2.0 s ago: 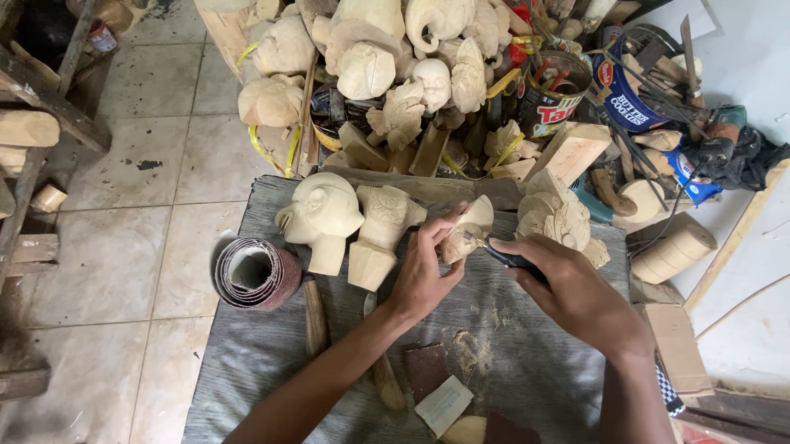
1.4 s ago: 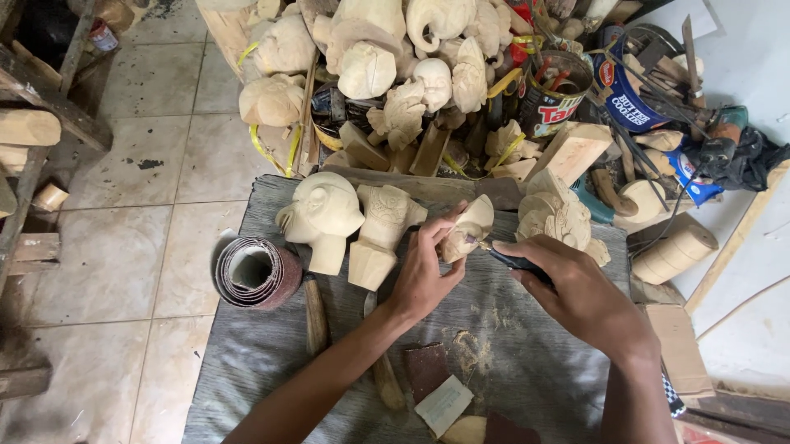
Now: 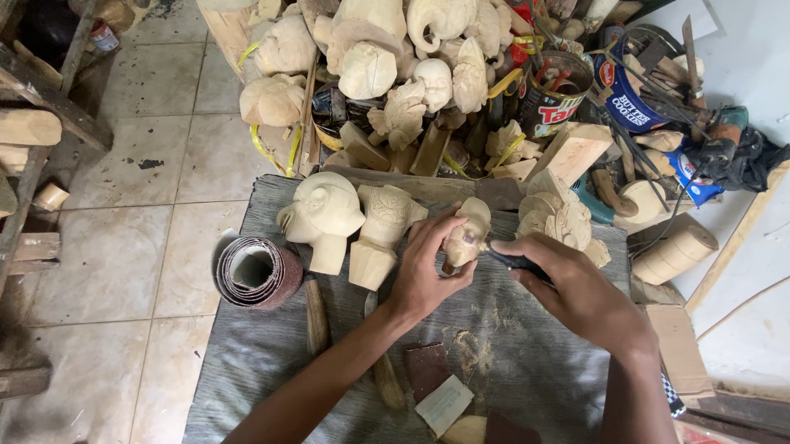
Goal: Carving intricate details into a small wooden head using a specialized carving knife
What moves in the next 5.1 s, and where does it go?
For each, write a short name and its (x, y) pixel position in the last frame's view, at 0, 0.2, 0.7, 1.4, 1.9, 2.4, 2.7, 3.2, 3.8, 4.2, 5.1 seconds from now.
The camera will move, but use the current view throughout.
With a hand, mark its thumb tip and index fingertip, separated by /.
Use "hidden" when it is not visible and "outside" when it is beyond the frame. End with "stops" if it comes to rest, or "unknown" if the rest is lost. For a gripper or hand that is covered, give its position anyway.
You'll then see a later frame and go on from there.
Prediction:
left hand: (477, 262)/(460, 218) (480, 263)/(464, 218) (484, 270)/(457, 225) (482, 282)/(464, 231) (484, 269)/(460, 220) stops

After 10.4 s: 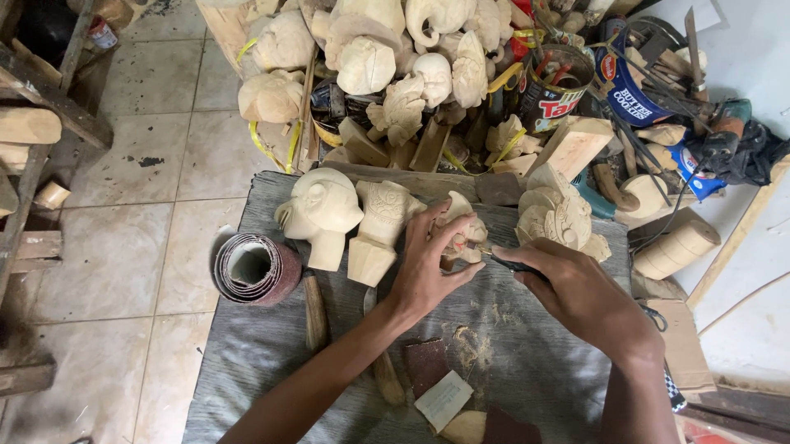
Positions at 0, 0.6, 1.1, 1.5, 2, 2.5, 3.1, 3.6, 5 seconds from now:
left hand: (483, 265)/(471, 215) (482, 263)/(470, 215) (484, 265)/(468, 215) (482, 262)/(467, 214) (483, 267)/(470, 216) (481, 263)/(464, 212) (478, 260)/(453, 207) (476, 260)/(455, 209) (462, 263)/(448, 210)

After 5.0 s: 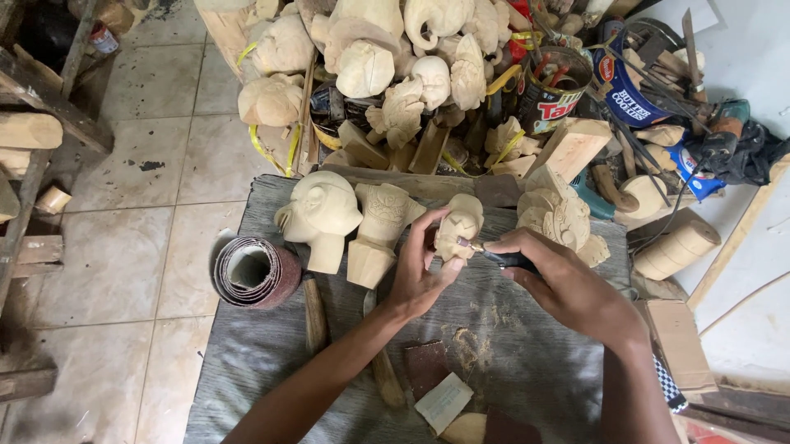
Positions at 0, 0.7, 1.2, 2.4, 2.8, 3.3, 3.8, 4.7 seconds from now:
left hand: (460, 265)/(447, 212) (473, 264)/(453, 212) (482, 266)/(463, 217) (480, 265)/(453, 212) (461, 260)/(451, 215) (459, 262)/(449, 215) (460, 264)/(452, 219) (461, 263)/(456, 217)

